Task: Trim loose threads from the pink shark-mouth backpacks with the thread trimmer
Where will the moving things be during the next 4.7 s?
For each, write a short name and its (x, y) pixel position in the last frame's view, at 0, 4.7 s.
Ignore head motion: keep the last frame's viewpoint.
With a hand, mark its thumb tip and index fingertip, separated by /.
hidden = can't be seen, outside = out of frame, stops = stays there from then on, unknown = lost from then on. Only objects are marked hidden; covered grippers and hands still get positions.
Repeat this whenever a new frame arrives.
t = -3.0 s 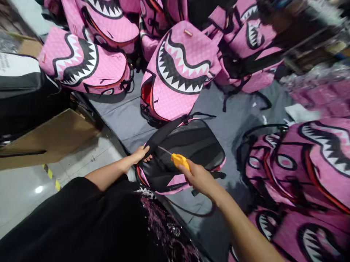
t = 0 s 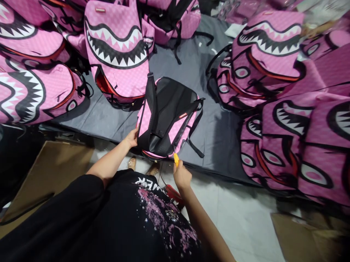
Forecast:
pink shark-mouth backpack: (168, 119) (196, 117)
left hand: (139, 125)/(146, 129) (210, 109)/(198, 117)

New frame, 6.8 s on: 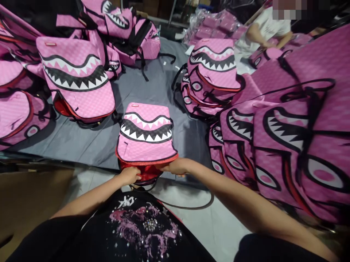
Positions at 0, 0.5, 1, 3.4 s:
yellow air blow gun: hidden (163, 181) (189, 177) hidden
pink shark-mouth backpack: (147, 140) (147, 144) (145, 145) (226, 56)
pink shark-mouth backpack: (78, 80) (78, 80) (78, 80) (89, 83)
left hand: (140, 178)/(138, 179) (148, 173)/(145, 165) (123, 151)/(121, 147) (112, 109)/(108, 103)
right hand: (162, 160)/(171, 160) (163, 188)/(159, 181) (186, 181)/(186, 180) unknown

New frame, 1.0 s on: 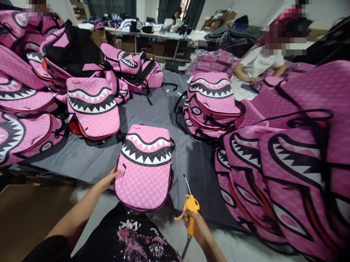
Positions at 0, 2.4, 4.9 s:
yellow air blow gun: (191, 207) hidden (154, 155)
pink shark-mouth backpack: (145, 166) (222, 87) (222, 87)
pink shark-mouth backpack: (94, 107) (101, 108) (131, 158)
left hand: (121, 170)/(121, 166) (117, 129)/(114, 124) (116, 162)/(115, 156)

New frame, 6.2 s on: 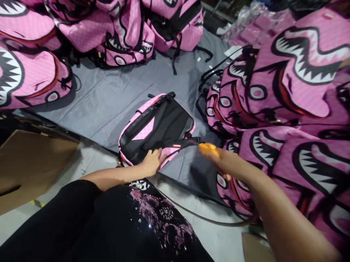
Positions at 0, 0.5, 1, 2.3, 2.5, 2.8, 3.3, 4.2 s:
yellow air blow gun: (208, 150) (204, 158) hidden (153, 175) (152, 176) (150, 177) (148, 177) (153, 167)
pink shark-mouth backpack: (157, 132) (160, 132) (158, 131) (160, 129) (162, 129) (161, 130) (159, 128) (161, 126)
left hand: (161, 168)/(168, 154) (151, 140)/(153, 144) (161, 155)/(160, 145) (140, 142)/(144, 132) (146, 151)/(147, 151) (155, 150)/(157, 151) (152, 140)/(153, 144) (130, 119)/(135, 121)

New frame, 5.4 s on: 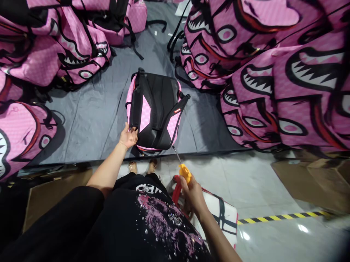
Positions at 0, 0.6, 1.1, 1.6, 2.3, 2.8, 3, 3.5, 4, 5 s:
yellow air blow gun: (185, 173) (179, 175) (178, 181) (184, 180) (187, 172) (144, 186) (145, 186) (148, 185) stops
pink shark-mouth backpack: (155, 111) (154, 112) (158, 110) (162, 109) (163, 108) (163, 107) (163, 106) (162, 104) stops
left hand: (126, 124)/(137, 125) (145, 133)/(139, 126) (170, 139)/(169, 140) (165, 133)/(165, 135) (168, 134)/(167, 136) (167, 138)/(168, 138) (167, 139)/(169, 140) (165, 140)/(165, 141) (165, 133)/(163, 131) (172, 131)/(166, 136)
right hand: (181, 175)/(182, 175) (176, 177)/(176, 178) (178, 183)/(177, 181) (186, 181)/(182, 179) (190, 173)/(185, 169) (156, 183)/(154, 184) unknown

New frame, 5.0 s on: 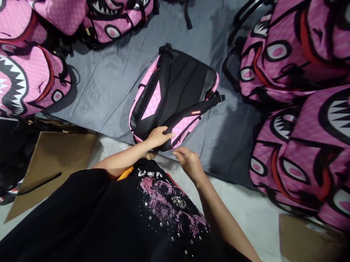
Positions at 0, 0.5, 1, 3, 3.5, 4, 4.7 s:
pink shark-mouth backpack: (174, 98) (171, 104) (180, 101) (156, 109) stops
left hand: (175, 134)/(166, 137) (174, 134)/(167, 137) (161, 125)/(162, 121) (78, 148)/(82, 148) (80, 141)/(83, 142) (79, 146)/(83, 145) (72, 147)/(73, 148)
right hand: (175, 152)/(174, 155) (177, 142)/(175, 145) (174, 143)/(174, 144) (74, 137)/(76, 137) unknown

